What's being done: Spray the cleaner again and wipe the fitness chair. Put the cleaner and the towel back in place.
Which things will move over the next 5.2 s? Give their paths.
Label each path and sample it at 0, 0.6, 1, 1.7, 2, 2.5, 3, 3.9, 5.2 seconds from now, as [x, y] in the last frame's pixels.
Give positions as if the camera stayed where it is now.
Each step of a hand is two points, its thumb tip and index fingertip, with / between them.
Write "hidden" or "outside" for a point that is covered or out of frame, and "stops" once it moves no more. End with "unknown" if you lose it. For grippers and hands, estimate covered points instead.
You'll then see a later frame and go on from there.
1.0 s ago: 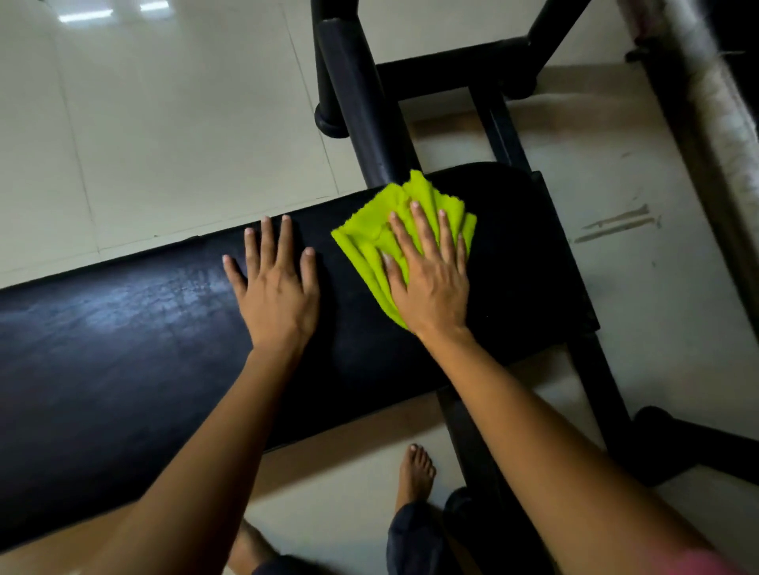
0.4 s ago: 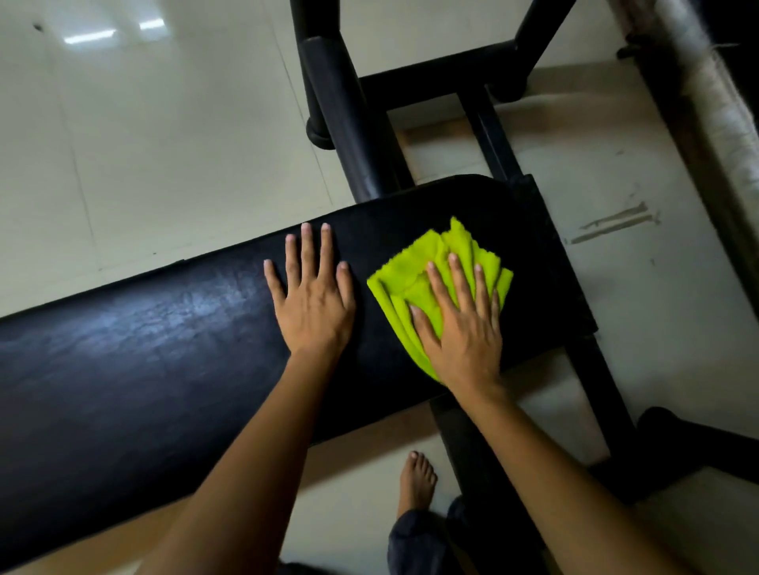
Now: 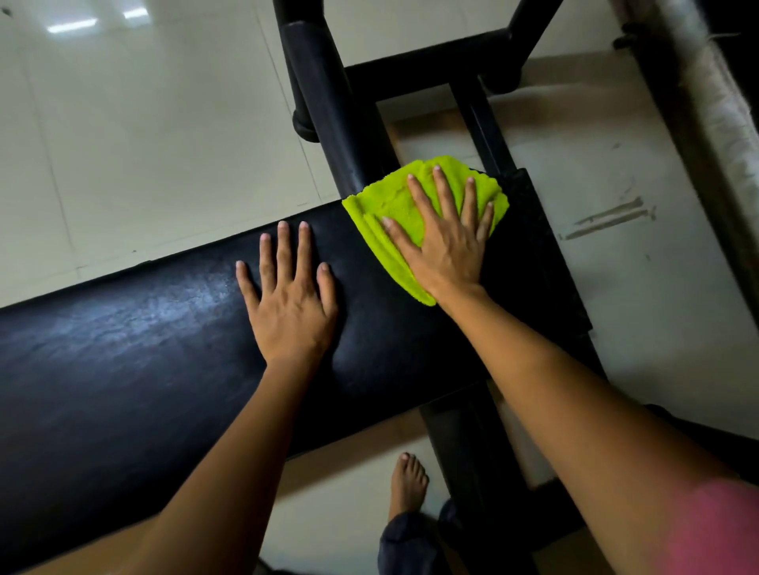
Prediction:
lime green cloth: [422, 221] [456, 235] [440, 234] [465, 239] [493, 303] [406, 338] [373, 343] [278, 363] hidden
left hand: [319, 267]/[296, 225] [319, 267]/[296, 225] [318, 267]/[296, 225] [320, 268]/[298, 226] [287, 284]/[250, 244] [265, 303]/[225, 266] [213, 339]/[171, 300] [155, 367]/[122, 325] unknown
right hand: [387, 219]/[413, 175] [423, 231]/[459, 189] [400, 231]/[442, 188] [450, 241]/[457, 201] [464, 305]/[488, 265] [360, 371]/[387, 315] [336, 366]/[364, 310] [239, 399]/[252, 330] unknown

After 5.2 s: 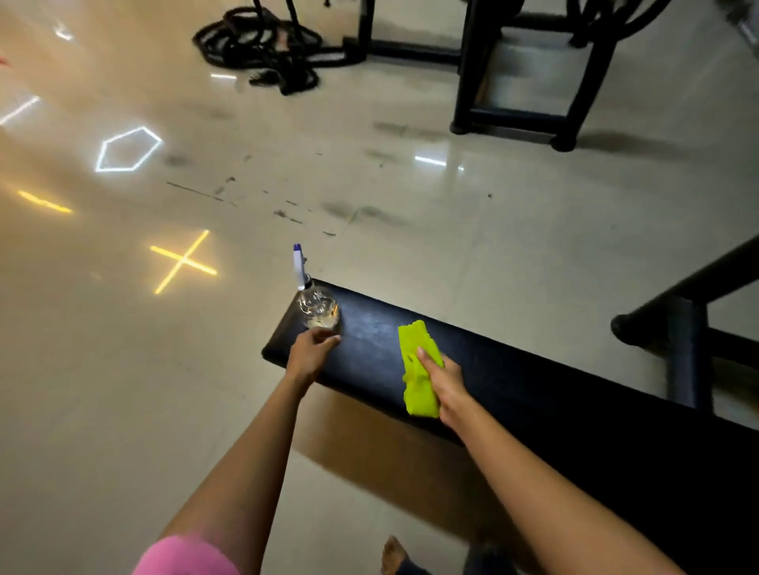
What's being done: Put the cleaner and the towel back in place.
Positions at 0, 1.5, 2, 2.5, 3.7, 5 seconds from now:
lime green cloth: [420, 369] [392, 279] [398, 380] outside outside outside
clear spray bottle with white and blue nozzle: [314, 299] [328, 246] [375, 288] outside outside outside
left hand: [340, 340]/[337, 337] [336, 251]/[332, 241] [385, 293]/[388, 283] outside outside outside
right hand: [414, 352]/[414, 357] [392, 264]/[391, 266] [411, 366]/[413, 368] outside outside outside

